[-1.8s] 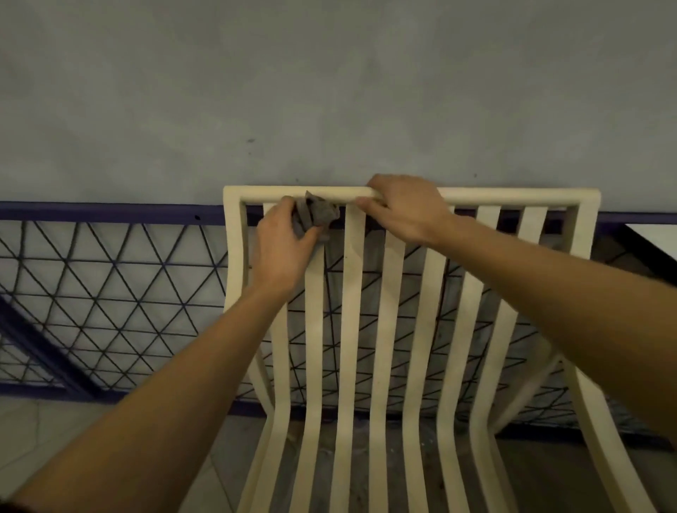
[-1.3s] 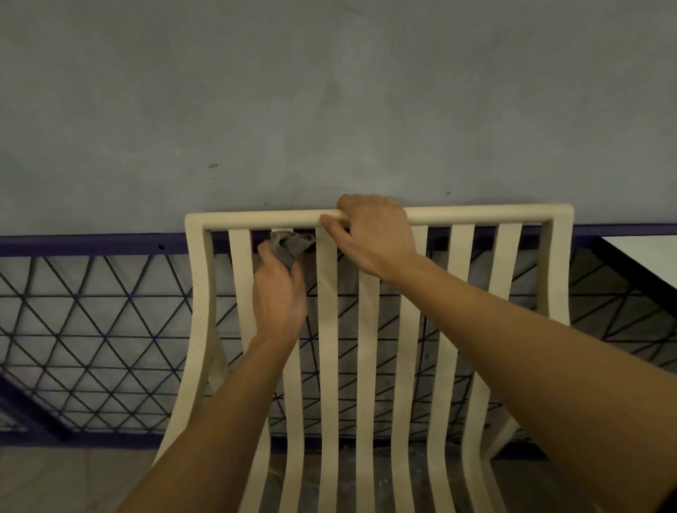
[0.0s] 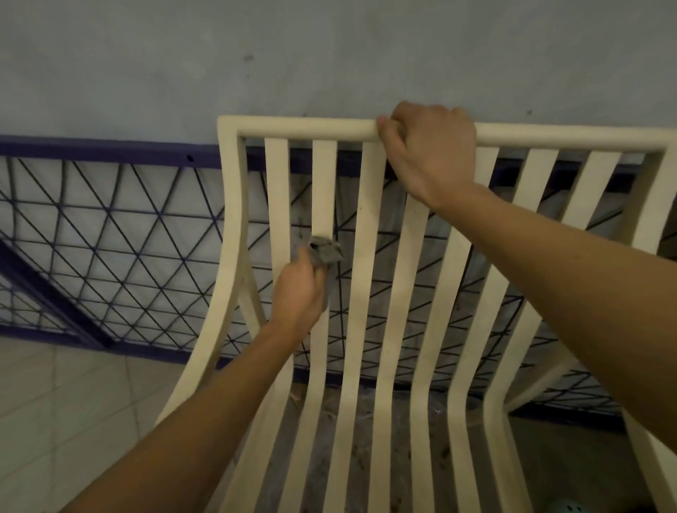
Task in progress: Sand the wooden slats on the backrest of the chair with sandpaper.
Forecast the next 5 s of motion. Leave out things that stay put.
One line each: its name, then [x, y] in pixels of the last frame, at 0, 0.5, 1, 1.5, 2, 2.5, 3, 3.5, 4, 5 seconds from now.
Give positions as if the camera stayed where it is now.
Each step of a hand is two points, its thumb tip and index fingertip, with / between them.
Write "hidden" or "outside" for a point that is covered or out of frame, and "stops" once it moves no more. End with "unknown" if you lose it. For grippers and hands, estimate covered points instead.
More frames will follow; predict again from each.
small grey sanding cloth: [324, 252] [330, 133] [342, 277] [333, 365] [349, 343] [357, 155] [361, 175] [354, 233] [352, 265] [342, 374]
left hand: [320, 257]/[317, 256] [334, 143]/[313, 124] [323, 273]/[336, 251] [328, 360]/[333, 345] [342, 308]/[364, 318] [359, 305]/[353, 265] [353, 296]/[368, 285] [321, 268]/[359, 279] [320, 271]/[352, 277] [314, 368]/[328, 378]
right hand: [386, 110]/[399, 138] [418, 113]/[409, 122] [418, 103]/[419, 122] [417, 121]/[419, 124] [357, 377]/[342, 313] [398, 180]/[370, 160] [416, 201]/[369, 183] [407, 255]/[361, 247] [395, 295]/[358, 288] [368, 372]/[360, 378]

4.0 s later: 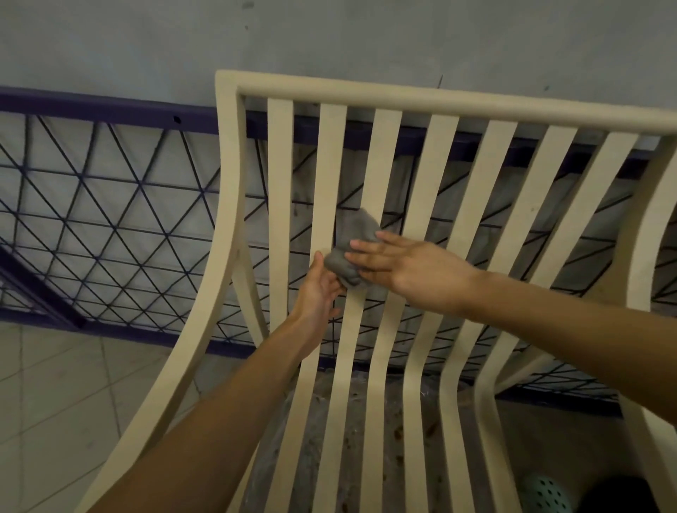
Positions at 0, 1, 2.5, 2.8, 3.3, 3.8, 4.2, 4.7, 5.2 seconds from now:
small grey sanding cloth: [351, 246] [335, 358] [397, 430] [445, 198] [409, 238] [402, 261] [380, 353] [382, 372] [474, 381]
left hand: [317, 251]/[348, 260] [307, 352]/[321, 362] [385, 405]/[386, 417] [374, 244]/[379, 242] [371, 210]/[367, 207] [360, 215]/[367, 214] [364, 231]/[367, 214] [361, 247]/[365, 217] [455, 357]/[454, 331]
right hand: [395, 279]/[357, 270] [362, 356]/[353, 363] [398, 428]/[397, 405] [451, 209]/[444, 181] [419, 249]/[408, 228] [402, 275]/[399, 263] [397, 353]/[386, 343] [395, 370]/[379, 363] [475, 344]/[459, 355]

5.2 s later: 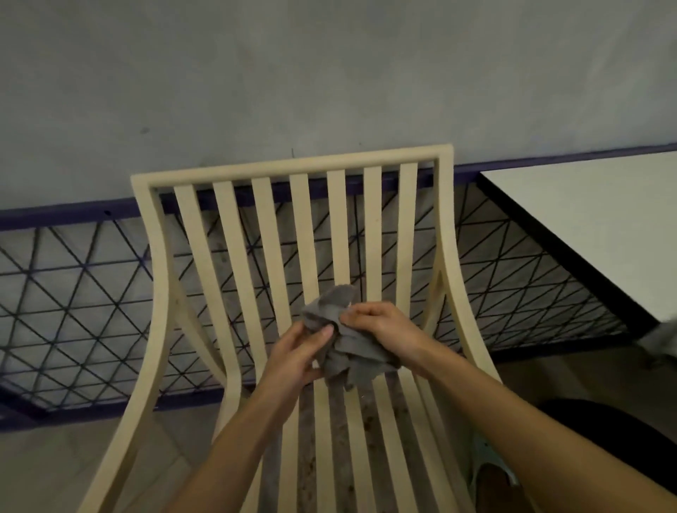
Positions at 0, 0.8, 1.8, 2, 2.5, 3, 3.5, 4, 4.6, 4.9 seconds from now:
small grey sanding cloth: [347, 341] [349, 424] [403, 414] [390, 399] [359, 328] [341, 192] [347, 204] [343, 256] [339, 263] [344, 306]
left hand: [330, 328]/[331, 313] [321, 375]/[332, 379] [360, 382]/[366, 419] [344, 358]/[363, 359] [342, 273]/[361, 272] [326, 242]/[328, 235] [296, 239]/[289, 216] [297, 232]/[304, 230] [302, 233]/[308, 234] [309, 235]/[309, 234]
right hand: [341, 316]/[336, 327] [393, 404]/[379, 404] [400, 342]/[387, 349] [410, 388]/[411, 372] [349, 318]/[337, 296] [356, 199]/[339, 176] [335, 191]/[337, 190] [342, 264]/[332, 258] [333, 273]/[328, 258] [337, 320]/[327, 306]

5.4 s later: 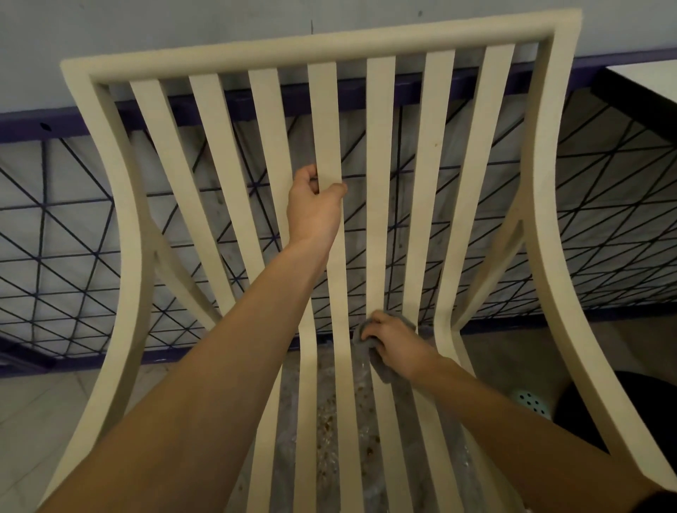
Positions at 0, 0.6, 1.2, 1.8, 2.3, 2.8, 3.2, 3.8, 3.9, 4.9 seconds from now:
small grey sanding cloth: [377, 345] [375, 201] [400, 314] [465, 210] [418, 86] [419, 121] [420, 154] [404, 277] [408, 287] [411, 272]
left hand: [341, 184]/[327, 167] [332, 196]/[321, 175] [381, 309]/[404, 303] [387, 193]/[381, 182] [375, 81]/[371, 104] [370, 116]/[372, 112] [369, 121]/[364, 118] [363, 123]/[365, 122] [363, 121]/[365, 122] [363, 130]/[369, 129]
right hand: [376, 341]/[364, 342] [383, 159]/[370, 160] [408, 344]/[385, 289] [472, 201]/[460, 172] [426, 93]/[415, 67] [424, 128]/[419, 101] [425, 154]/[415, 135] [416, 272]/[403, 262] [422, 276]/[408, 268] [422, 275]/[422, 257]

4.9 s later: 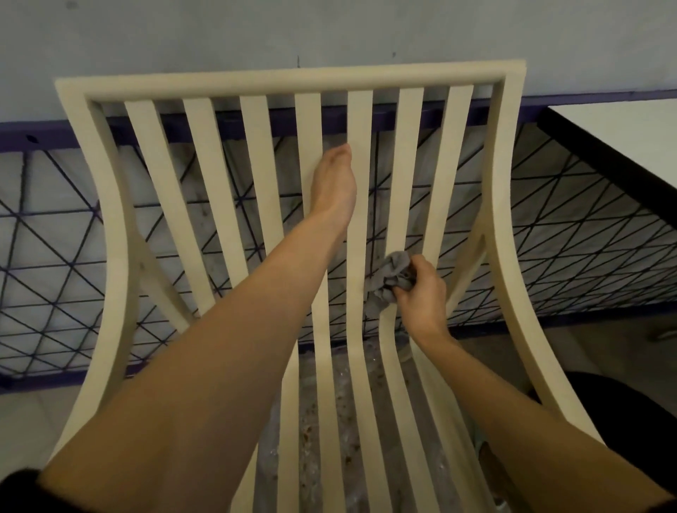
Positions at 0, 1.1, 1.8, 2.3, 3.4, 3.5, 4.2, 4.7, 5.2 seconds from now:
small grey sanding cloth: [388, 281] [383, 424] [459, 365] [456, 118] [411, 322] [408, 342] [439, 178] [436, 260] [433, 324]
left hand: [343, 152]/[349, 152] [362, 410]/[362, 405] [439, 324]/[458, 339] [425, 88]/[440, 38] [426, 100]/[418, 61] [426, 103]/[417, 62] [421, 107]/[414, 58] [424, 111]/[421, 58] [420, 117]/[415, 59]
right hand: [398, 284]/[397, 267] [396, 429]/[387, 419] [469, 359]/[449, 325] [468, 107]/[470, 78] [422, 308]/[416, 307] [418, 323]/[415, 324] [444, 182]/[446, 174] [457, 264]/[460, 265] [435, 306]/[431, 307]

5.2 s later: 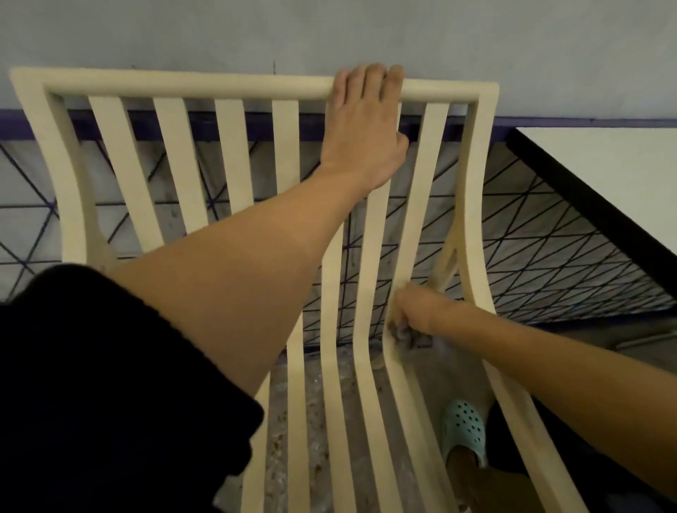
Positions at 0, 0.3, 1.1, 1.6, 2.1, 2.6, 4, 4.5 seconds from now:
small grey sanding cloth: [405, 333] [401, 284] [362, 417] outside outside outside outside outside
left hand: [395, 129]/[393, 72] [401, 130]/[393, 70] [354, 336]/[360, 315] outside outside outside outside outside
right hand: [407, 315]/[404, 316] [408, 251]/[391, 249] [352, 379]/[368, 380] outside outside outside outside outside

